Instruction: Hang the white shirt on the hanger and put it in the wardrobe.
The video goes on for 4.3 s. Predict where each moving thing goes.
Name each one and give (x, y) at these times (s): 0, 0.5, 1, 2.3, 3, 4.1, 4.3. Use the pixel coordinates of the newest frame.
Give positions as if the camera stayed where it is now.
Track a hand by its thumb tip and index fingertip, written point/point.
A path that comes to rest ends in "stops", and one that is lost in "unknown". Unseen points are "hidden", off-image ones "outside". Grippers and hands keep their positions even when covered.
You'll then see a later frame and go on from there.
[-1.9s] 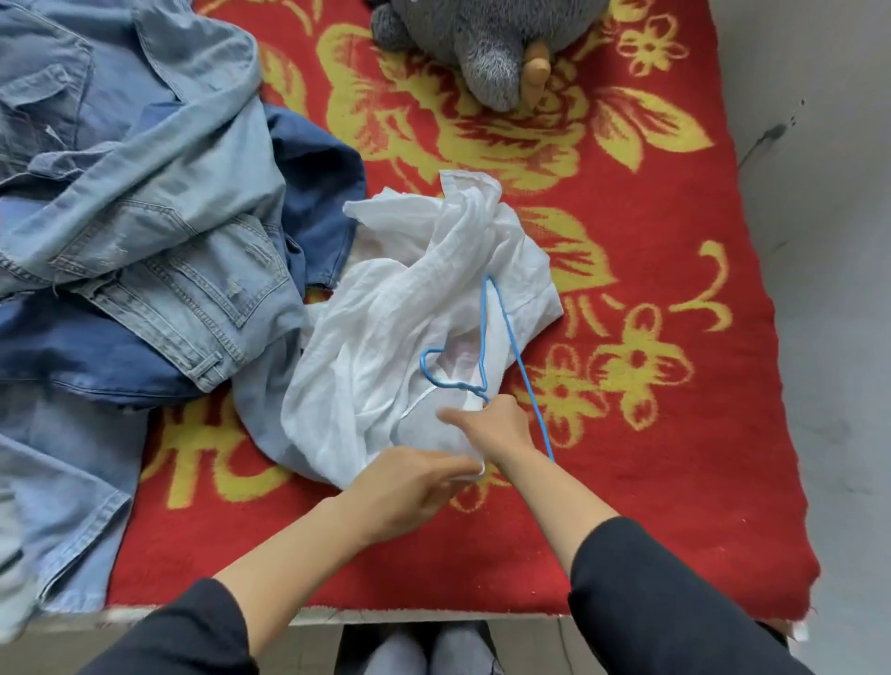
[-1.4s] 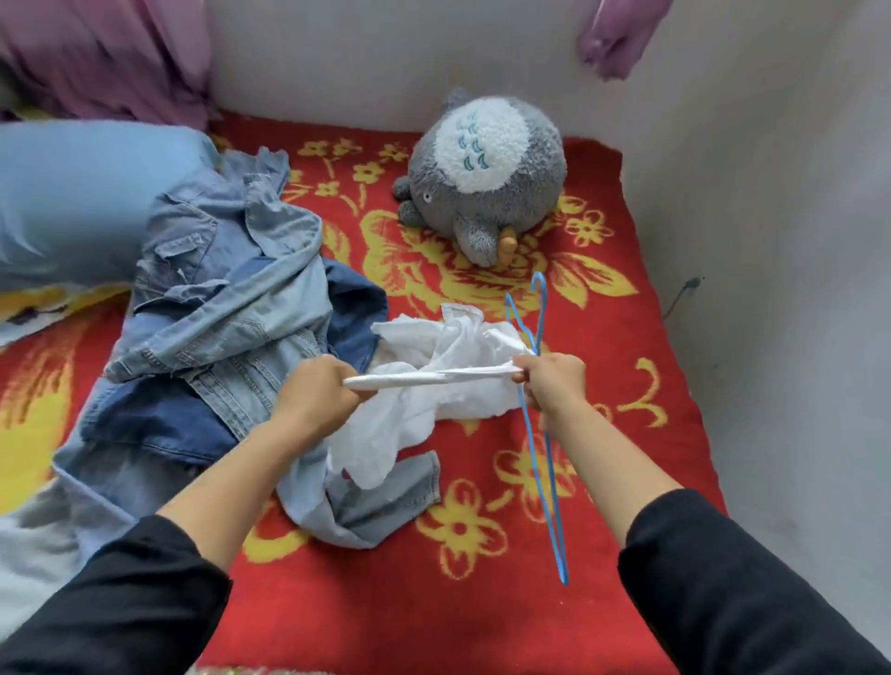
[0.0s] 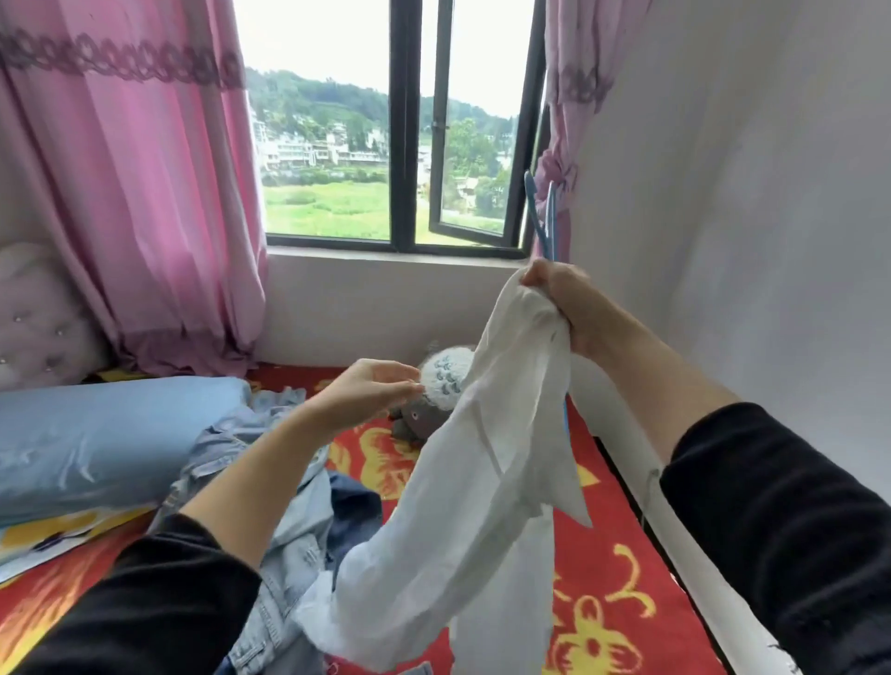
white shirt: (480, 487) (592, 508) (562, 481) (478, 545) (449, 559) (301, 548) (265, 603)
blue hanger: (548, 250) (596, 297) (668, 309) (541, 464) (488, 487) (299, 422) (274, 437)
left hand: (427, 391)/(431, 379) (580, 416)/(583, 430) (554, 337)/(504, 341) (507, 365)/(477, 389) (441, 415)/(458, 418) (208, 407)/(237, 381) (174, 449)/(199, 415)
right hand: (520, 282)/(523, 283) (614, 320)/(617, 328) (655, 283)/(694, 321) (550, 420)/(567, 460) (492, 468)/(484, 460) (450, 383)/(439, 383) (377, 394)/(390, 392)

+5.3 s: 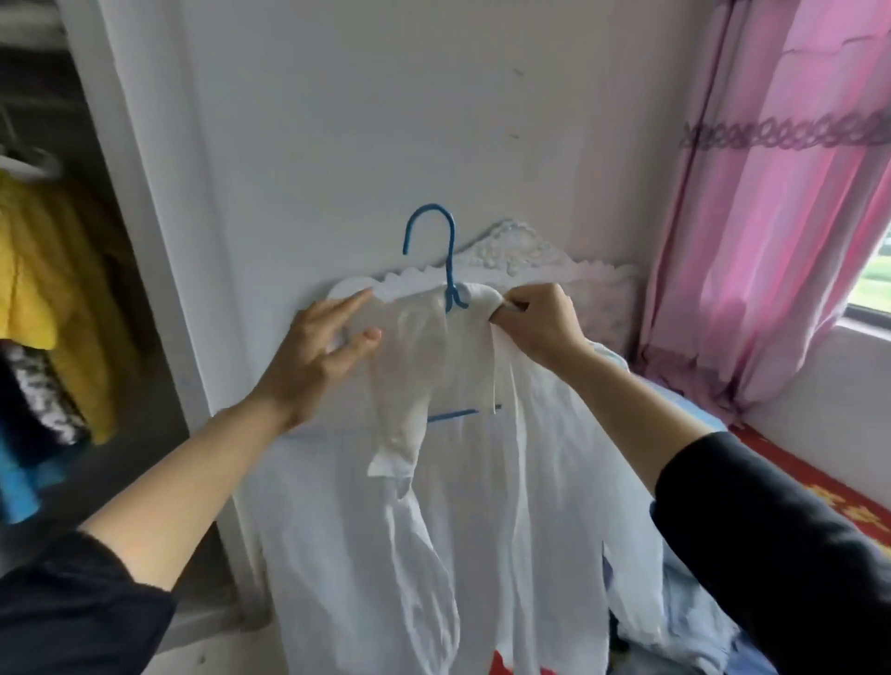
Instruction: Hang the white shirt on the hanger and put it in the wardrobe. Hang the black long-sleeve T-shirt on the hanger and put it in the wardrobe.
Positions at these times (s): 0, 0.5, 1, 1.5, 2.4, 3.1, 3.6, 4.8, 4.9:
white shirt: (445, 494) (203, 432) (106, 387) (99, 335) (79, 229) (83, 226) stops
blue hanger: (451, 334) (195, 277) (74, 247) (52, 229) (54, 128) stops
pink hanger: hidden hidden hidden (165, 163) (165, 163) (165, 163) (161, 147) (91, 226) (68, 255)
left hand: (382, 335)/(383, 300) (119, 287)/(124, 302) (16, 260)/(30, 275) (41, 250)/(58, 248) (20, 142)/(2, 102) (32, 132)/(7, 86) (35, 134)/(9, 88) (58, 170)/(58, 136) (58, 196)/(68, 168)
right hand: (496, 311)/(527, 320) (247, 264)/(247, 261) (75, 235)/(88, 242) (62, 226)/(63, 219) (59, 135)/(68, 135) (53, 132)/(68, 142) (158, 154)/(160, 134) (77, 176)/(77, 192) (65, 201)/(54, 222)

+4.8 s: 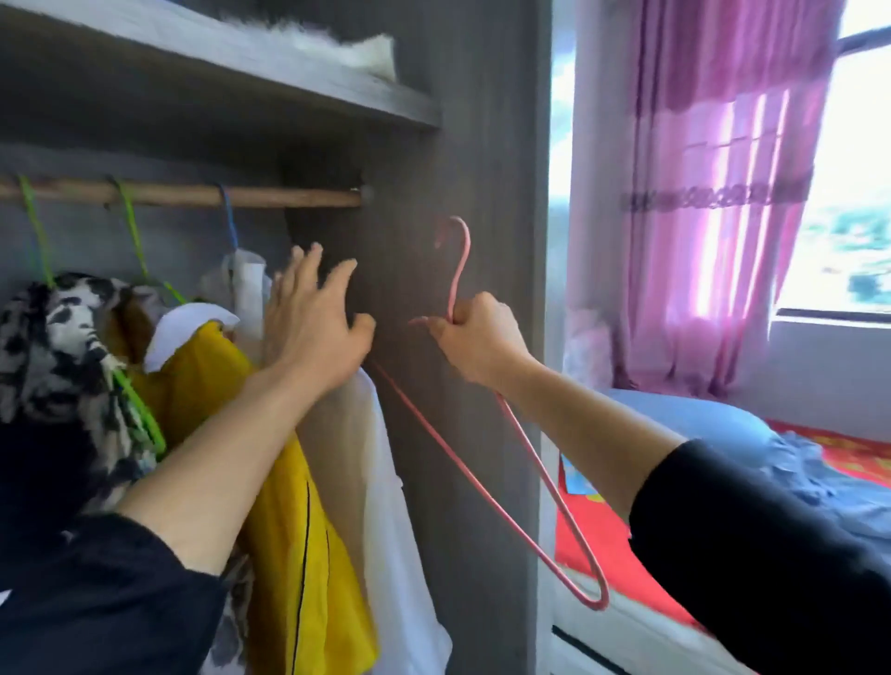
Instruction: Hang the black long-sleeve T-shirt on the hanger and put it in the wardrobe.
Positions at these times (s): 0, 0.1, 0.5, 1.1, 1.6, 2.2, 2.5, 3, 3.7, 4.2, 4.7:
pink hanger: (473, 397) (529, 461) outside hidden hidden hidden hidden hidden hidden hidden hidden
left hand: (361, 313)/(346, 253) (414, 358)/(407, 304) outside/(807, 645) unknown
right hand: (430, 317)/(443, 343) (477, 364)/(508, 406) outside unknown

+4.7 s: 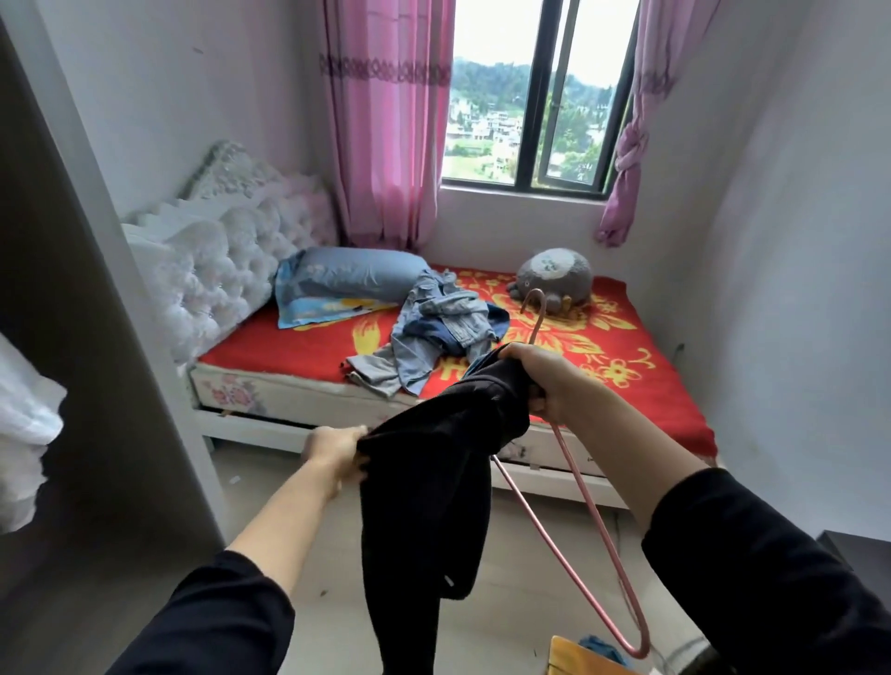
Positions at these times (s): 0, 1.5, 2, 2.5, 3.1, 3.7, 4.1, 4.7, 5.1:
pink hanger: (546, 431) (427, 422) (470, 411) (457, 401) (428, 360) (415, 300) (297, 280) (53, 156) outside
black and teal long-sleeve T-shirt: (432, 487) (406, 545) (425, 515) (439, 534) (416, 506) (423, 469) (331, 417) (151, 296) (62, 250)
left hand: (363, 430)/(366, 439) (303, 392)/(312, 384) (268, 419)/(281, 413) (324, 383)/(341, 375) (333, 368)/(341, 364) (315, 349)/(326, 352) (220, 338)/(219, 322) outside outside
right hand: (498, 357)/(504, 367) (459, 409)/(466, 455) (475, 396)/(496, 430) (449, 376)/(476, 406) (424, 341)/(440, 365) (402, 284)/(420, 298) (290, 266)/(310, 281) (55, 142)/(70, 146) outside

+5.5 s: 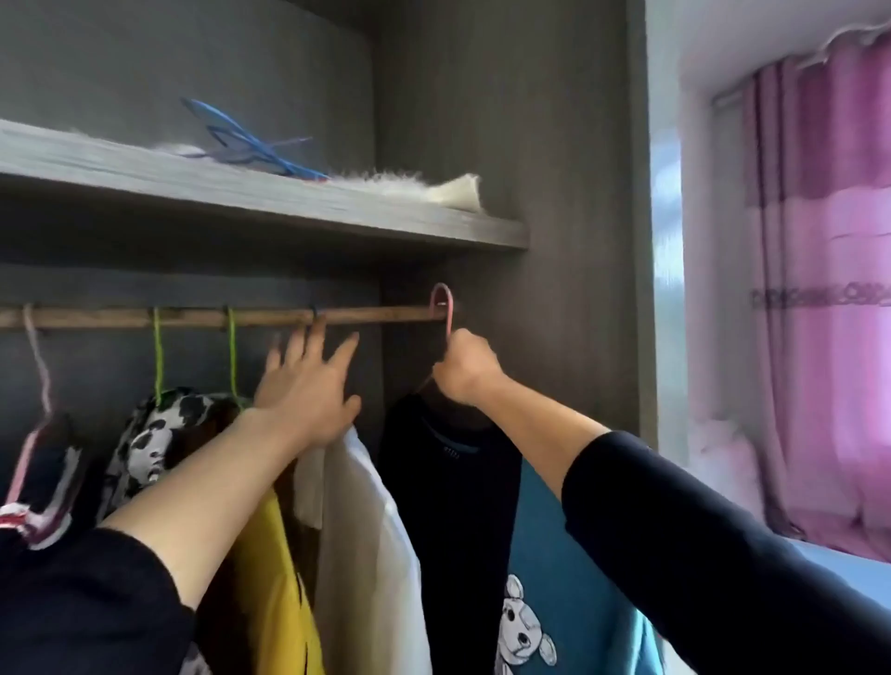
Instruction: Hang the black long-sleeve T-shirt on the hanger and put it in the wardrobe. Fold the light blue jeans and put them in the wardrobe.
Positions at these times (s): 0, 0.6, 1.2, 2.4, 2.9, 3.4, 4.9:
pink hanger: (448, 369) (403, 354) (408, 379) hidden hidden hidden hidden
black and teal long-sleeve T-shirt: (494, 550) (451, 502) (479, 611) hidden hidden hidden hidden
left hand: (363, 387)/(353, 321) (341, 360)/(315, 292) (383, 416)/(371, 372) outside outside outside unknown
right hand: (438, 364)/(440, 360) (397, 369)/(400, 366) (437, 446)/(445, 408) unknown

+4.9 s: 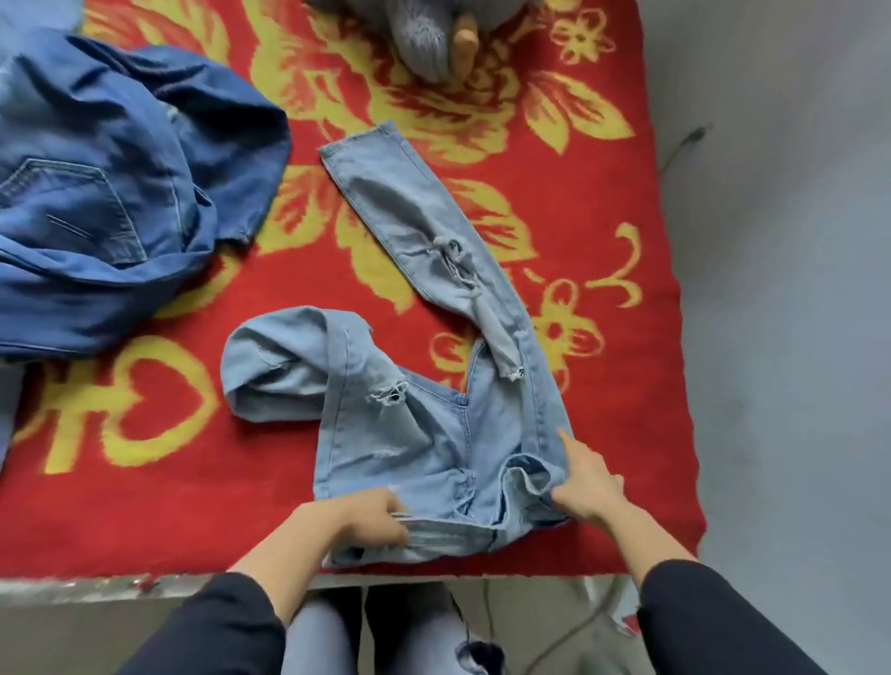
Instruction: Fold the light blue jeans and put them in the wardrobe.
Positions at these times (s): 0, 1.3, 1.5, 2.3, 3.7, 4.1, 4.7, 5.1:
light blue ripped jeans: (445, 411) hidden outside (416, 331) (418, 357) (400, 331) (368, 268) (374, 284)

